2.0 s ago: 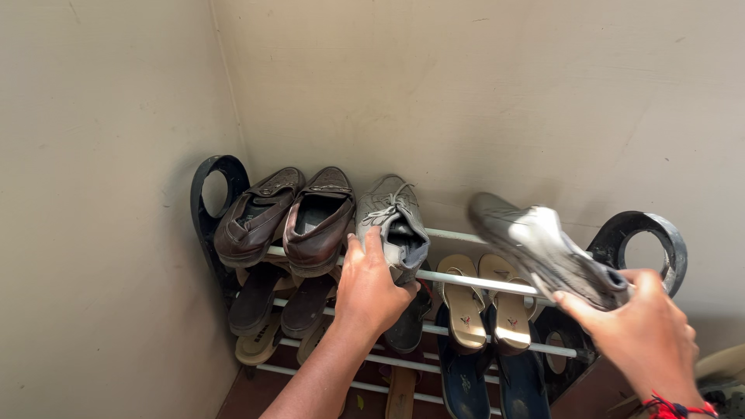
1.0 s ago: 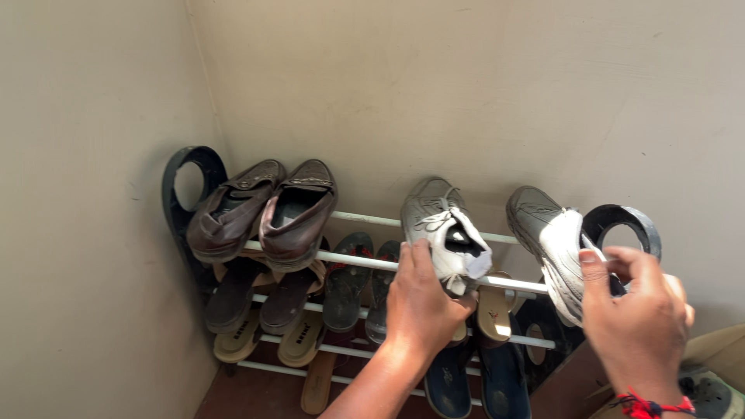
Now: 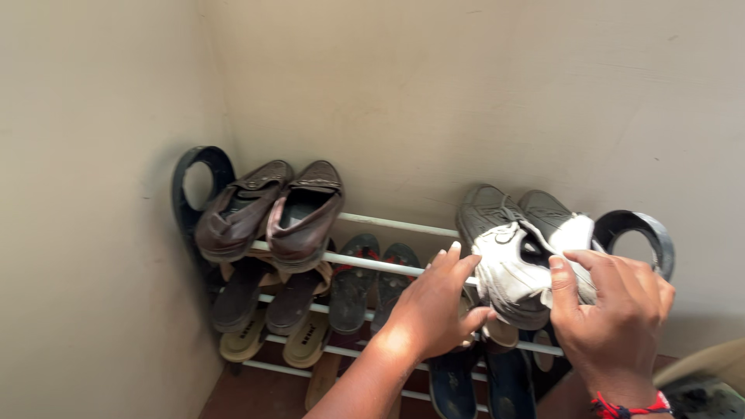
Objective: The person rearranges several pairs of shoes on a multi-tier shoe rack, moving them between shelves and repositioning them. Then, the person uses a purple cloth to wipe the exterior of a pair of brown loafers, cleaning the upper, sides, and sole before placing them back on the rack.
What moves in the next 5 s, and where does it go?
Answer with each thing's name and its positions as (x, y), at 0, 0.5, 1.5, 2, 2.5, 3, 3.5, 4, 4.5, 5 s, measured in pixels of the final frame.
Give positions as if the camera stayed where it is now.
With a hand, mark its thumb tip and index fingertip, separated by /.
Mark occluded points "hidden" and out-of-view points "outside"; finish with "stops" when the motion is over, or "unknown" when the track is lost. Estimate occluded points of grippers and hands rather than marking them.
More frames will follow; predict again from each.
purple checked cloth: hidden hidden hidden hidden hidden (221, 262) (410, 275) (427, 295) (418, 294) (392, 287)
left hand: (491, 318)/(474, 255) (369, 262)/(358, 236) (185, 295)/(170, 277) unknown
right hand: (555, 262)/(566, 264) (418, 273)/(422, 250) (284, 294)/(281, 237) (299, 297)/(299, 245) (302, 289)/(308, 237) (372, 271)/(391, 223) (478, 272)/(469, 247) (472, 289)/(468, 268) (454, 268)/(414, 273) (479, 248)/(481, 244)

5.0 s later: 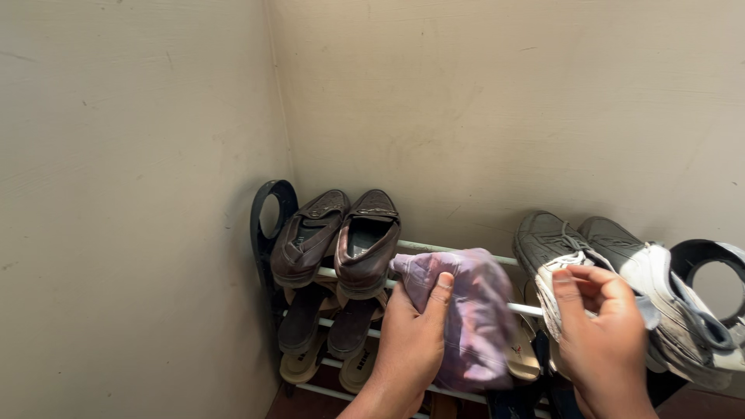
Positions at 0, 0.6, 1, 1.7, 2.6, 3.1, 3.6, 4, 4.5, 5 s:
brown leather loafer: (367, 242) (367, 242) (367, 242) (367, 242) (373, 231) (426, 249) (425, 220) (424, 225) (436, 220) (450, 222)
purple checked cloth: (468, 314) (470, 324) (453, 325) (458, 323) (523, 280) (506, 226) (424, 266) (458, 249) (420, 274) (429, 271)
left hand: (445, 277)/(446, 281) (459, 285)/(473, 293) (480, 334)/(473, 304) (445, 277)/(445, 283) (362, 230)/(365, 253) (402, 242)/(406, 255) (399, 246)/(400, 262) (404, 243)/(404, 266) (394, 237)/(393, 257) (399, 244)/(403, 268)
right hand: (554, 277)/(552, 273) (488, 310)/(468, 296) (466, 343)/(459, 311) (466, 338)/(459, 309) (535, 290)/(549, 283) (506, 276)/(484, 237) (474, 317)/(452, 276) (459, 313)/(479, 285) (445, 313)/(441, 299) (447, 315)/(435, 302)

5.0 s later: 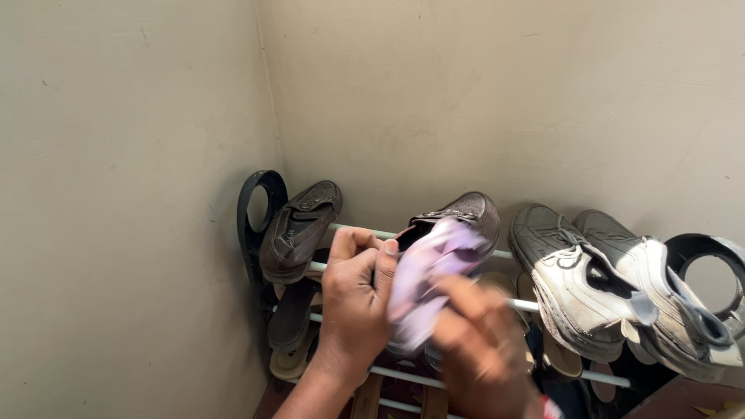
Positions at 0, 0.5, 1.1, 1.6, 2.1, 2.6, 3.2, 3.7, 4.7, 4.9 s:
brown leather loafer: (452, 221) (448, 220) (440, 270) (443, 276) (458, 263) (477, 261) (416, 247) (400, 232) (396, 260) (390, 260)
purple checked cloth: (428, 274) (442, 275) (539, 255) (540, 258) (561, 264) (511, 324) (480, 285) (526, 209) (487, 240) (446, 263)
left hand: (397, 245)/(401, 270) (398, 249)/(398, 274) (384, 241)/(393, 279) (401, 250)/(393, 288) (433, 282)/(417, 309) (471, 326)/(426, 338) (372, 229)/(414, 220) (400, 237)/(430, 242) (430, 294)/(451, 271) (425, 289)/(443, 273)
right hand: (448, 321)/(435, 309) (469, 313)/(461, 282) (520, 283)/(525, 254) (509, 288)/(518, 269) (554, 267)/(557, 258) (520, 268)/(509, 266) (450, 285)/(481, 259) (511, 266)/(512, 245) (488, 299)/(487, 268) (461, 294)/(469, 264)

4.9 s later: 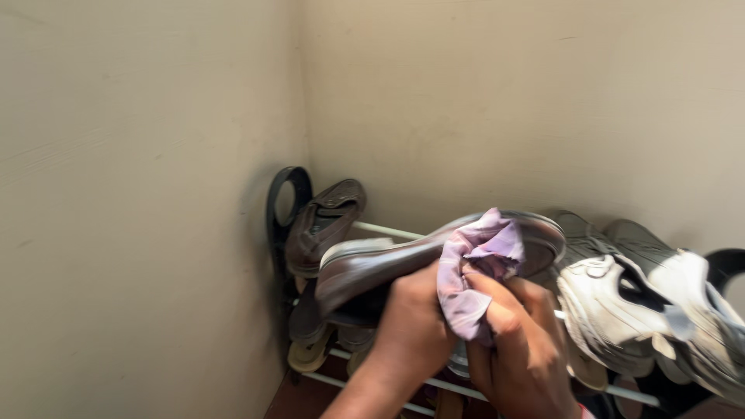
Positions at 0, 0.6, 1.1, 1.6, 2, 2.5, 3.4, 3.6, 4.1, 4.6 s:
brown leather loafer: (421, 258) (425, 256) (426, 260) (435, 272) (442, 272) (424, 250) (414, 255) (420, 263) (403, 265) (416, 258)
purple checked cloth: (477, 265) (571, 258) (517, 252) (562, 237) (573, 254) (513, 266) (492, 273) (541, 251) (514, 329) (491, 336)
left hand: (453, 290)/(473, 275) (447, 281)/(448, 296) (457, 296)/(474, 285) (454, 316)/(479, 303) (459, 313)/(485, 299) (445, 278)/(456, 278) (437, 283)/(450, 279) (444, 292)/(446, 301) (433, 305)/(418, 317) (443, 265)/(424, 267)
right hand: (491, 298)/(503, 268) (552, 282)/(598, 246) (516, 307)/(508, 269) (531, 272)/(537, 243) (556, 264)/(563, 242) (507, 309)/(505, 268) (492, 325)/(474, 290) (520, 303)/(528, 261) (490, 322)/(516, 259) (486, 330)/(516, 282)

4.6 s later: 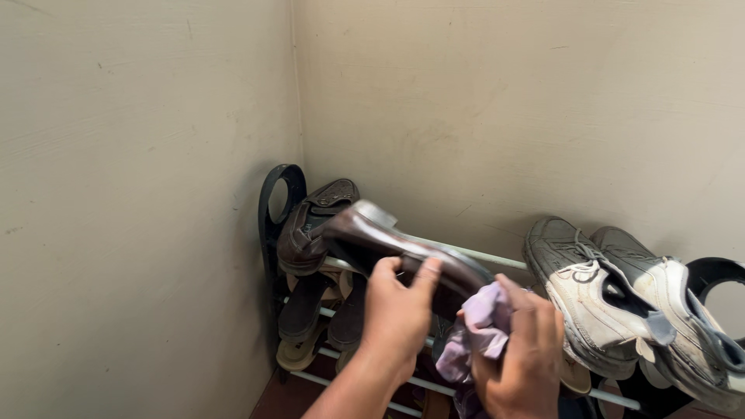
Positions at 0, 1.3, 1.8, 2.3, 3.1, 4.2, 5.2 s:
brown leather loafer: (407, 254) (473, 262) (494, 262) (490, 265) (478, 283) (505, 268) (444, 240)
purple checked cloth: (480, 332) (565, 295) (522, 314) (513, 312) (574, 293) (521, 325) (485, 348)
left hand: (434, 262)/(416, 264) (463, 316)/(466, 283) (470, 342)/(475, 314) (457, 343)/(466, 319) (452, 345)/(466, 324) (474, 344)/(486, 319) (449, 283)/(438, 271)
right hand: (475, 326)/(504, 279) (554, 304)/(579, 275) (505, 330)/(525, 285) (508, 330)/(523, 304) (550, 306)/(574, 275) (496, 331)/(524, 304) (478, 338)/(496, 315)

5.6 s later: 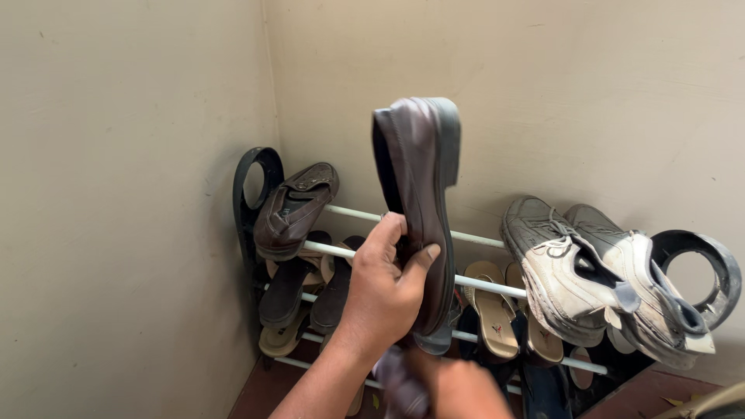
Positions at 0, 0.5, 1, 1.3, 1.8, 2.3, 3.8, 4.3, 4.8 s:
brown leather loafer: (419, 209) (431, 201) (412, 202) (393, 206) (404, 232) (376, 239) (469, 242) (402, 228) (400, 232)
purple checked cloth: (399, 378) (433, 352) (436, 344) (453, 343) (487, 331) (483, 315) (507, 319) (465, 340) (464, 325)
left hand: (434, 249)/(427, 246) (436, 255)/(425, 245) (429, 245)/(416, 250) (424, 238)/(412, 242) (448, 255)/(438, 245) (414, 247)/(407, 240) (467, 313)/(467, 276) (437, 269)/(429, 264) (437, 268)/(433, 271)
right hand: (418, 386)/(416, 354) (457, 346)/(460, 295) (451, 339)/(456, 292) (452, 322)/(478, 295) (475, 313)/(505, 273) (468, 302)/(486, 267) (491, 300)/(512, 275) (475, 337)/(472, 304) (459, 325)/(475, 290)

